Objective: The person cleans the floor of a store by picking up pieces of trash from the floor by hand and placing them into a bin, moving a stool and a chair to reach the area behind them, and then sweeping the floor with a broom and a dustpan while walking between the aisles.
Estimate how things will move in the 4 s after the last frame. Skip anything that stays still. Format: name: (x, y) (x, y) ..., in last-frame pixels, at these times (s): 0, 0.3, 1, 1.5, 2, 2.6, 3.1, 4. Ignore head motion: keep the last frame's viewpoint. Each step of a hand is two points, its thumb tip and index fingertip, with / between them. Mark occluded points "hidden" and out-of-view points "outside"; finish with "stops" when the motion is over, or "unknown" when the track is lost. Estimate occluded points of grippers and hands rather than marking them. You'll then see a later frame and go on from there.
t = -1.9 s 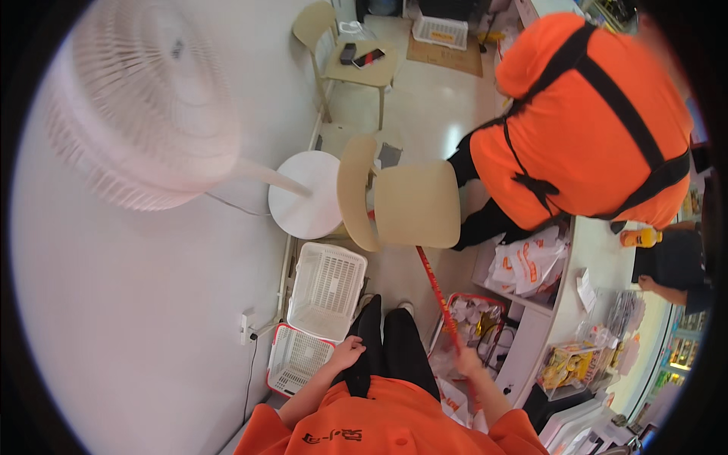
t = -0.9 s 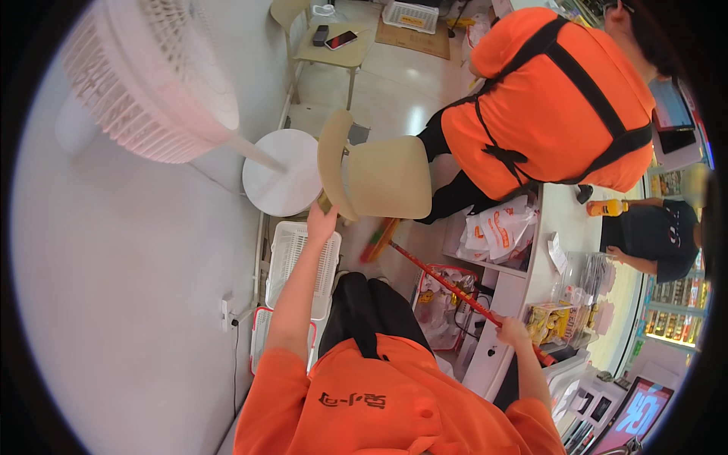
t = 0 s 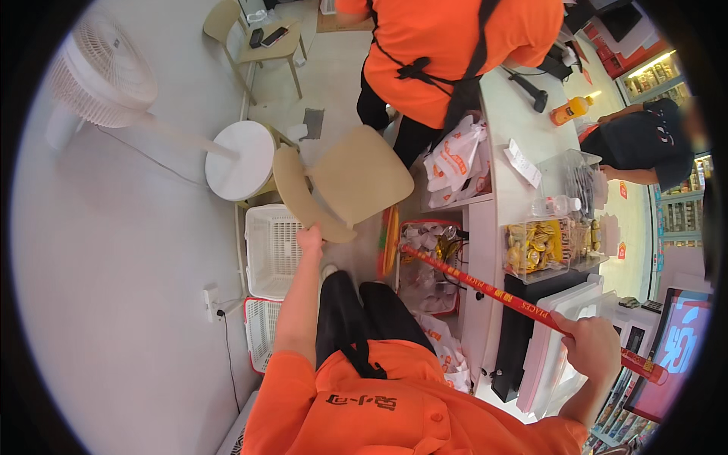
red-handled broom: (489, 290) (484, 326) (439, 265) (379, 190) (341, 117) (328, 130) (355, 134) (402, 216)
beige plastic chair: (347, 188) (357, 203) (359, 247) (349, 263) stops
left hand: (316, 221)/(318, 225) (340, 252)/(343, 253) (327, 297)/(328, 297) (335, 331)/(335, 328) (334, 335)/(309, 339) (327, 341)/(299, 361) (329, 339)/(306, 355) (313, 336)/(299, 336)
right hand: (571, 340)/(561, 318) (585, 382)/(580, 360) unknown

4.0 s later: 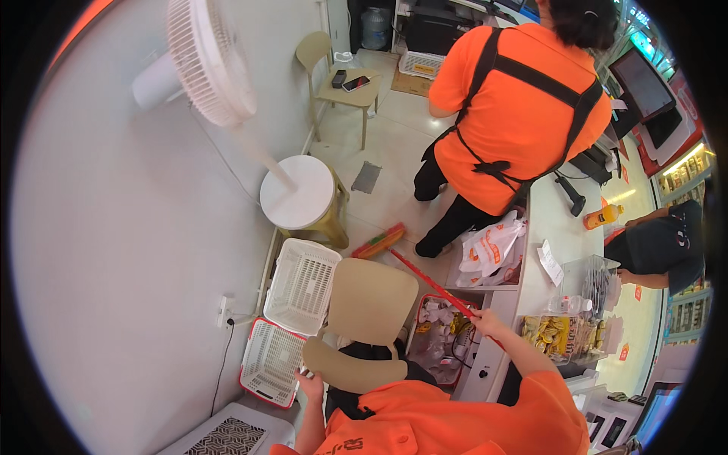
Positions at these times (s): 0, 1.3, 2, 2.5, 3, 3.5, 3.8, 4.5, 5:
red-handled broom: (435, 286) (417, 301) (447, 320) (425, 344) (391, 417) (388, 438) (393, 441) (382, 422) (380, 406)
beige plastic chair: (367, 315) (363, 316) (361, 334) (278, 332) (289, 328) (364, 302) (396, 300) (397, 286) (390, 288)
left hand: (319, 370)/(305, 366) (370, 361)/(358, 357) (349, 385)/(333, 386) (255, 404)/(243, 409) (254, 396)/(242, 394) (333, 352)/(314, 357) (374, 335)/(360, 342) (395, 326)/(384, 324) (394, 326)/(384, 323)
right hand: (470, 318)/(468, 311) (440, 335)/(437, 328) (453, 345)/(452, 343) (421, 378)/(419, 373) outside/(393, 453) outside outside outside outside

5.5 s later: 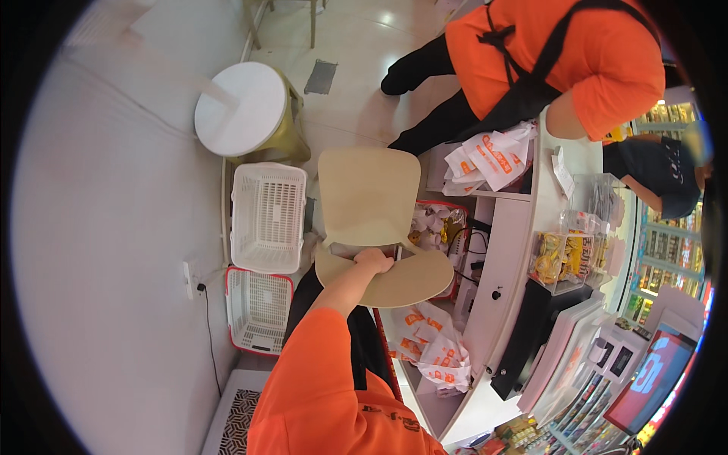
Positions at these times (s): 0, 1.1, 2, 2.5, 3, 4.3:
red-handled broom: (387, 355) (396, 375) (371, 357) (369, 396) (401, 428) (415, 423)
left hand: (391, 261)/(377, 257) (366, 378)/(359, 370) (385, 428)/(383, 427) (387, 430)/(389, 427) (377, 445)/(378, 444) outside
right hand: (418, 418)/(421, 408) (443, 428)/(442, 415) (405, 373)/(403, 366) (396, 405)/(395, 398) (425, 437)/(421, 429) (427, 434)/(428, 425)

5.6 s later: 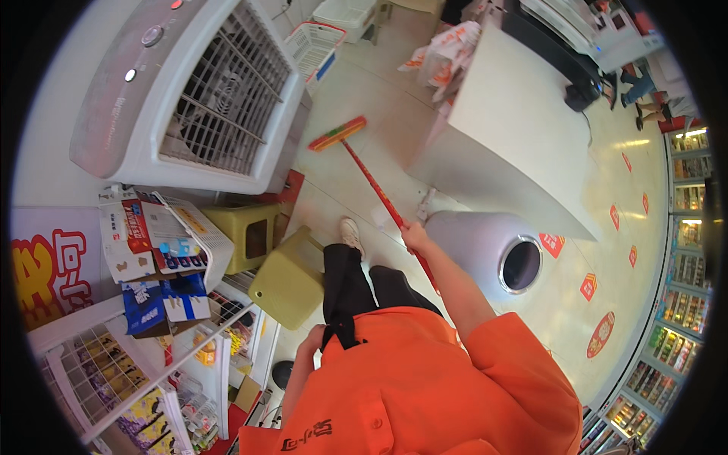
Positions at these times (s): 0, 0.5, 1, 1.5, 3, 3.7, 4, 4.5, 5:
red-handled broom: (379, 191) (440, 291) (440, 303) (409, 329) (331, 391) (379, 405) (342, 411) (397, 400) (368, 448)
left hand: (333, 331)/(332, 333) (340, 348)/(337, 353) (344, 385)/(340, 383) (351, 401)/(357, 395) (394, 439)/(398, 437) (369, 438)/(371, 436) (371, 440)/(372, 439) (422, 443)/(425, 441) (423, 454)/(424, 452)
right hand: (403, 229)/(399, 220) (469, 348)/(467, 336) (450, 348)/(452, 337) (442, 373)/(441, 361) (367, 392)/(361, 385) (430, 425)/(428, 415) (388, 415)/(384, 407) (446, 398)/(440, 390) (388, 442)/(380, 436)

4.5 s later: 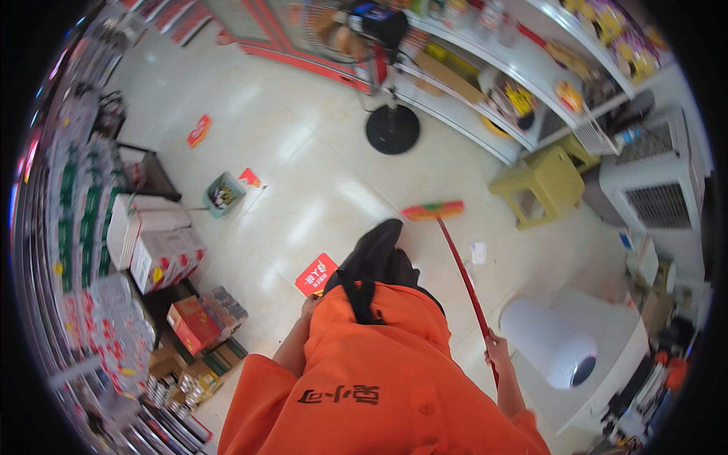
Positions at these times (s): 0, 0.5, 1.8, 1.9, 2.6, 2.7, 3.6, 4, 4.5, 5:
red-handled broom: (464, 275) (359, 217) (206, 162) (210, 164) (235, 226) (236, 223) (339, 257) (440, 284) (516, 300) (515, 329)
green long-handled dustpan: (223, 195) (223, 195) (223, 195) (223, 195) (222, 195) (221, 194) (241, 188) (320, 182) (412, 189) (426, 207)
left hand: (327, 297)/(321, 298) (289, 293)/(288, 293) (142, 218)/(134, 214) (141, 213)/(132, 208) (149, 205)/(148, 208) (146, 205)/(145, 209) (173, 225)/(171, 231) (241, 207)/(238, 213) (322, 228)/(314, 235) (410, 224)/(399, 226)
right hand: (488, 337)/(489, 329) (403, 256)/(404, 244) (220, 173)/(226, 171) (223, 177)/(230, 174) (224, 278)/(237, 273) (232, 273)/(244, 268) (365, 291)/(371, 289) (459, 321)/(462, 316) (529, 339)/(529, 334) (500, 395)/(496, 392)

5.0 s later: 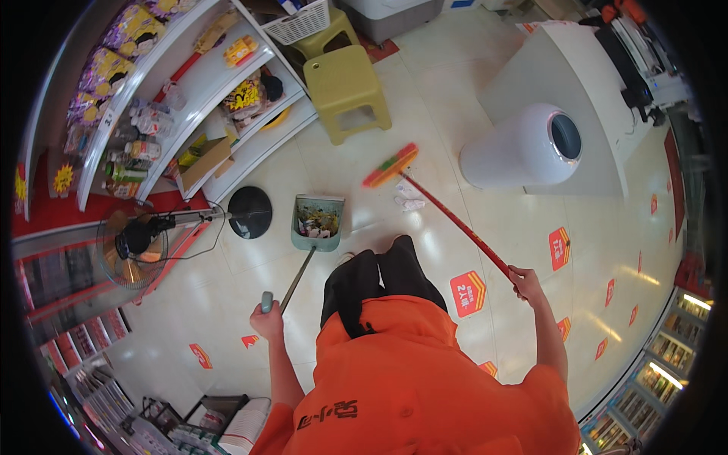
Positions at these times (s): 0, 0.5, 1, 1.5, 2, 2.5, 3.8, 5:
red-handled broom: (450, 216) (419, 237) (340, 271) (404, 288) (332, 290) (399, 251) (317, 297) (304, 335)
green long-handled dustpan: (316, 224) (331, 214) (319, 222) (309, 234) (302, 236) (299, 236) (285, 254) (288, 292)
flat white paper scrap: (406, 190) (406, 190) (406, 190) (406, 190) (406, 190) (406, 190) hidden (317, 241)
left hand: (273, 302)/(271, 311) (291, 244)/(283, 245) (293, 240)/(286, 240) (279, 268)/(272, 269) (280, 265)/(273, 264) (278, 270)/(272, 271) (269, 279)/(264, 279) (252, 310)/(248, 306)
right hand: (511, 272)/(508, 268) (419, 290)/(426, 284) (368, 361)/(373, 351) (394, 344)/(401, 337) (360, 376)/(360, 368) (397, 296)/(408, 290) (347, 378)/(350, 370) (327, 399)/(330, 389)

